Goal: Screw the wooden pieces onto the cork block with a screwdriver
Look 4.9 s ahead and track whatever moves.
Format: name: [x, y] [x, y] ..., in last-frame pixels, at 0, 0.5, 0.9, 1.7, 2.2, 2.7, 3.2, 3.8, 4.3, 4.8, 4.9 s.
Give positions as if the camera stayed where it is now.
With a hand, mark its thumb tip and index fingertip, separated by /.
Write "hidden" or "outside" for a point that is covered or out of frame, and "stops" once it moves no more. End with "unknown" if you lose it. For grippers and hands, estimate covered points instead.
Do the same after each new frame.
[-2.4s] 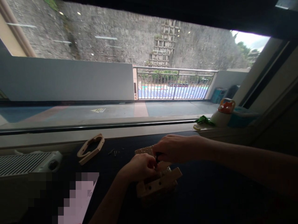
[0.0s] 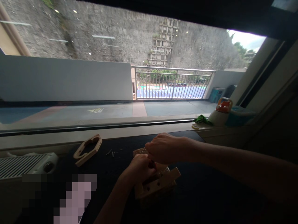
black and red screwdriver: [153, 159] [153, 155] [156, 144] [158, 144] [158, 144] [158, 144] [158, 144] stops
wooden assembly with two legs: [156, 181] [156, 181] [158, 168] stops
left hand: [157, 168]/[156, 171] [147, 190]/[131, 161] [153, 184]/[137, 152] [158, 159]/[160, 159] [158, 159]/[160, 161] [158, 159]/[160, 162] [159, 159]/[160, 162] [159, 159]/[160, 162] [159, 160]/[160, 162] [158, 160]/[157, 165] [158, 160]/[158, 166]
right hand: [152, 157]/[156, 157] [151, 154]/[153, 154] [156, 143]/[156, 143] [157, 143]/[158, 143] [159, 140]/[154, 138] [158, 140]/[155, 139] [157, 141]/[155, 139] [157, 140]/[155, 140] [156, 142]/[154, 141] stops

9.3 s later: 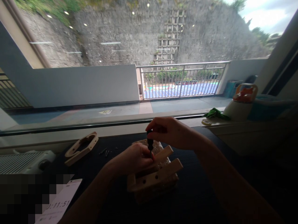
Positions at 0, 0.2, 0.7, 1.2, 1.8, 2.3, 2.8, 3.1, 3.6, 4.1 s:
right hand: [149, 137]/[148, 134] [147, 138]/[145, 135] [144, 141]/[144, 139] [144, 143]/[143, 140] [146, 138]/[141, 137] [146, 137]/[143, 135] [146, 137]/[145, 135] [148, 136]/[140, 131] [148, 137]/[144, 133] [150, 136]/[142, 132]

